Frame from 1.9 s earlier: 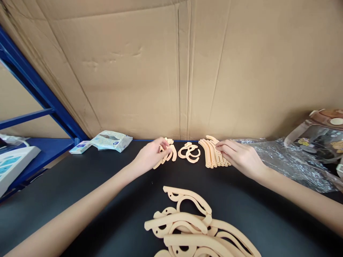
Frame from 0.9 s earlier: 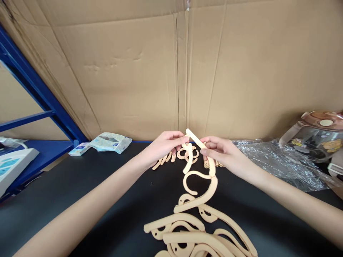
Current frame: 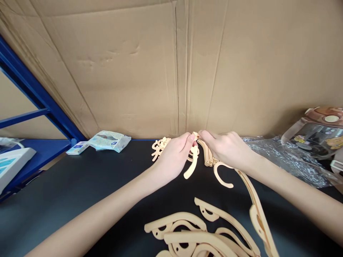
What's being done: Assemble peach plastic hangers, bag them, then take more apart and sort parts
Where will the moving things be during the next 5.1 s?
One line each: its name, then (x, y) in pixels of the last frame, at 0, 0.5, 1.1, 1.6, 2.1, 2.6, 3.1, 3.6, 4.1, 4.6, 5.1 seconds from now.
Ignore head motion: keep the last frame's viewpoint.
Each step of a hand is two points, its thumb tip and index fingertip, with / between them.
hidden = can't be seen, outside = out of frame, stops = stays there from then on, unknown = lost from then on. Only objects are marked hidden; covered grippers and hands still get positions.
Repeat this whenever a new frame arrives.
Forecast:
peach plastic folding hanger: (241, 175) (266, 145) (188, 122) (191, 134) (188, 164) (187, 158) (186, 159) (205, 137) (223, 154) (231, 152) (197, 126)
peach hanger end piece: (192, 161) (162, 145) hidden hidden hidden hidden hidden hidden hidden hidden hidden
peach hanger arm piece: hidden hidden (209, 116) (215, 144) (226, 141) (223, 145) (223, 147) hidden hidden hidden hidden
peach hanger hook: hidden hidden hidden hidden hidden hidden hidden hidden (205, 152) (190, 147) (192, 152)
left hand: (196, 136)/(196, 151) (168, 131)/(166, 137) (193, 129)/(203, 131) (198, 139)/(206, 155) (206, 165)/(195, 175) (204, 147)/(204, 157) (192, 137)/(195, 151) (188, 133)/(187, 141) (200, 138)/(197, 154) (194, 136)/(188, 142) (191, 131)/(193, 139)
right hand: (212, 141)/(205, 144) (229, 110)/(223, 116) (220, 120)/(229, 115) (205, 134)/(211, 139) (212, 131)/(214, 138) (213, 132)/(217, 137) (213, 130)/(214, 136) (202, 135)/(205, 142) (210, 141)/(205, 144) (223, 116)/(223, 122) (215, 127)/(213, 127)

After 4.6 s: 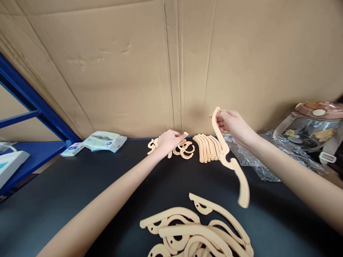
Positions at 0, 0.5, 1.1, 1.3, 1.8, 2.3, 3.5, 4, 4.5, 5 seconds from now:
peach plastic folding hanger: (224, 148) (191, 124) (198, 145) (199, 145) (207, 130) (216, 133) hidden hidden hidden hidden
peach plastic folding hanger: (226, 213) (226, 213) (226, 213) (226, 213) (226, 213) (226, 213) (226, 213) (226, 213) (226, 213) (233, 216)
peach hanger end piece: hidden (174, 144) (180, 154) (186, 149) (162, 145) (161, 148) (152, 155) (152, 155) (153, 152) (152, 152)
left hand: (188, 134)/(182, 139) (184, 129)/(186, 136) (193, 143)/(185, 151) (193, 137)/(185, 147) (166, 135)/(163, 138) (173, 150)/(174, 149) (155, 147)/(151, 152) (156, 151)/(150, 155) (157, 156)/(151, 156) (153, 157)/(149, 159)
right hand: (215, 113)/(215, 119) (207, 124)/(206, 124) (204, 147)/(193, 136) (200, 142)/(190, 132) (217, 120)/(212, 119) (225, 141)/(227, 144) unknown

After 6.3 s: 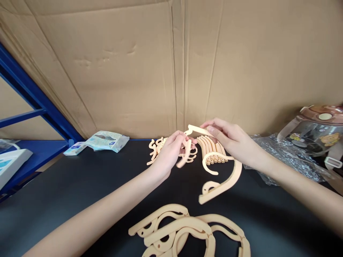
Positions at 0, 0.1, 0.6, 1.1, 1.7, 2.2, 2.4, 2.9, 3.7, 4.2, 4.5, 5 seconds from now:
peach plastic folding hanger: (236, 163) (239, 163) (242, 163) (264, 155) (247, 147) (189, 133) (189, 139) (189, 145) (182, 158) (189, 152) (200, 137) (228, 170)
peach hanger end piece: (185, 153) (184, 148) (198, 168) (187, 148) (155, 148) hidden hidden hidden hidden hidden hidden hidden
peach hanger arm piece: hidden hidden hidden hidden hidden (209, 128) (210, 139) (215, 151) (221, 145) (221, 148) hidden hidden
left hand: (189, 133)/(190, 143) (188, 134)/(188, 144) (201, 146)/(205, 156) (192, 142)/(190, 149) (165, 137)/(156, 141) (188, 135)/(195, 140) (197, 144)/(198, 145) (204, 155)/(205, 157) (195, 139)/(195, 157) (187, 136)/(187, 144) (186, 129)/(187, 137) (200, 138)/(197, 154)
right hand: (206, 130)/(201, 132) (204, 134)/(203, 134) (211, 142)/(206, 145) (222, 117)/(219, 129) (230, 116)/(229, 115) (214, 131)/(216, 129) (208, 139)/(206, 137) (210, 145)/(205, 148) (216, 134)/(217, 138) (207, 134)/(208, 144) (201, 138)/(202, 147) (208, 140)/(201, 140)

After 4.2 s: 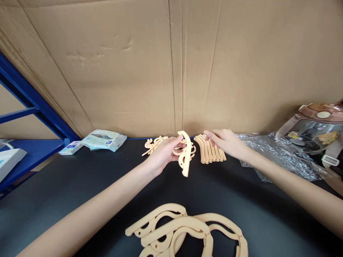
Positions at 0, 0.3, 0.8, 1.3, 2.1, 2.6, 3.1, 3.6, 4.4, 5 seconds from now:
peach plastic folding hanger: (187, 151) (198, 136) (227, 170) (260, 158) (197, 126) (201, 143) (206, 147) (217, 127) (211, 146) hidden
peach hanger hook: hidden hidden (198, 156) (187, 144) (187, 148) hidden hidden hidden hidden hidden
peach hanger end piece: hidden hidden hidden hidden (179, 141) (186, 154) (190, 145) (159, 143) (161, 148) hidden
left hand: (185, 134)/(185, 143) (184, 128)/(185, 136) (198, 137)/(195, 153) (188, 135)/(189, 144) (190, 129)/(194, 135) (197, 140)/(197, 146) (196, 135)/(196, 145) (162, 132)/(161, 137) (205, 168)/(198, 162) (203, 162)/(200, 159)
right hand: (205, 133)/(206, 143) (199, 137)/(200, 146) (207, 139)/(200, 139) (216, 121)/(213, 127) (222, 119)/(225, 117) (201, 142)/(203, 146) (200, 139)/(200, 147) (210, 120)/(209, 124) (212, 151)/(203, 155) (213, 151)/(203, 149)

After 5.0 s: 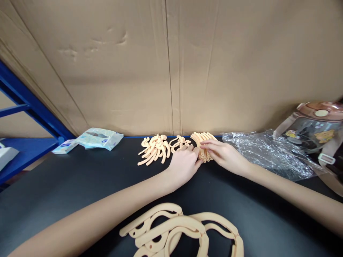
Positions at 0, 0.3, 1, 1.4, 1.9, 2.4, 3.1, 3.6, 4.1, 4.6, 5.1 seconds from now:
peach plastic folding hanger: (195, 223) (195, 223) (228, 163) (224, 159) (222, 134) (240, 172) (241, 179) (264, 155) (266, 147) (192, 134) (185, 136)
peach hanger end piece: hidden hidden hidden hidden (189, 163) (192, 186) (187, 168) (176, 142) (159, 145) hidden hidden
peach hanger arm piece: hidden hidden hidden hidden hidden hidden hidden hidden hidden (213, 121) (205, 135)
left hand: (201, 161)/(198, 157) (184, 204)/(180, 188) (183, 143)/(181, 147) (189, 140)/(193, 145) (188, 140)/(183, 154) (201, 154)/(191, 170) (192, 142)/(189, 156) (176, 136)/(171, 143) (161, 137)/(160, 139) (182, 133)/(194, 150) (187, 143)/(195, 144)
right hand: (210, 149)/(200, 148) (202, 197)/(202, 194) (207, 143)/(214, 156) (207, 140)/(207, 154) (212, 129)/(210, 128) (210, 148)/(203, 155) (209, 146)/(194, 144) (214, 121)/(205, 126) (218, 118)/(212, 120) (224, 118)/(230, 119) (202, 139)/(199, 137)

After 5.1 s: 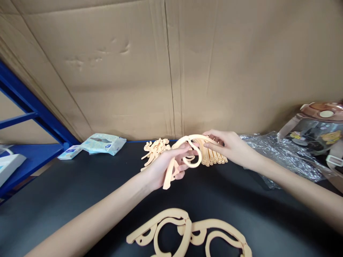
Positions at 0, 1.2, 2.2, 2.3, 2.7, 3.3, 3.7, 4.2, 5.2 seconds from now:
peach plastic folding hanger: (188, 140) (199, 175) (187, 167) (187, 167) (205, 145) (234, 164) (257, 164) (210, 146) (207, 150)
peach hanger arm piece: (208, 139) (217, 144) (215, 146) hidden hidden hidden hidden hidden hidden
peach hanger hook: hidden hidden hidden hidden hidden (193, 181) (190, 162) (187, 151) hidden
left hand: (191, 148)/(198, 148) (208, 170)/(206, 183) (191, 151)/(190, 159) (187, 148)/(192, 157) (187, 141)/(182, 153) (196, 155)/(198, 166) (194, 150)/(198, 158) (185, 133)/(185, 140) (204, 141)/(206, 154)
right hand: (205, 143)/(202, 141) (210, 134)/(211, 143) (206, 134)/(206, 139) (199, 141)/(203, 152) (200, 143)/(202, 152) (212, 152)/(204, 155) (215, 131)/(216, 142) (230, 119)/(225, 120) (210, 144)/(210, 149)

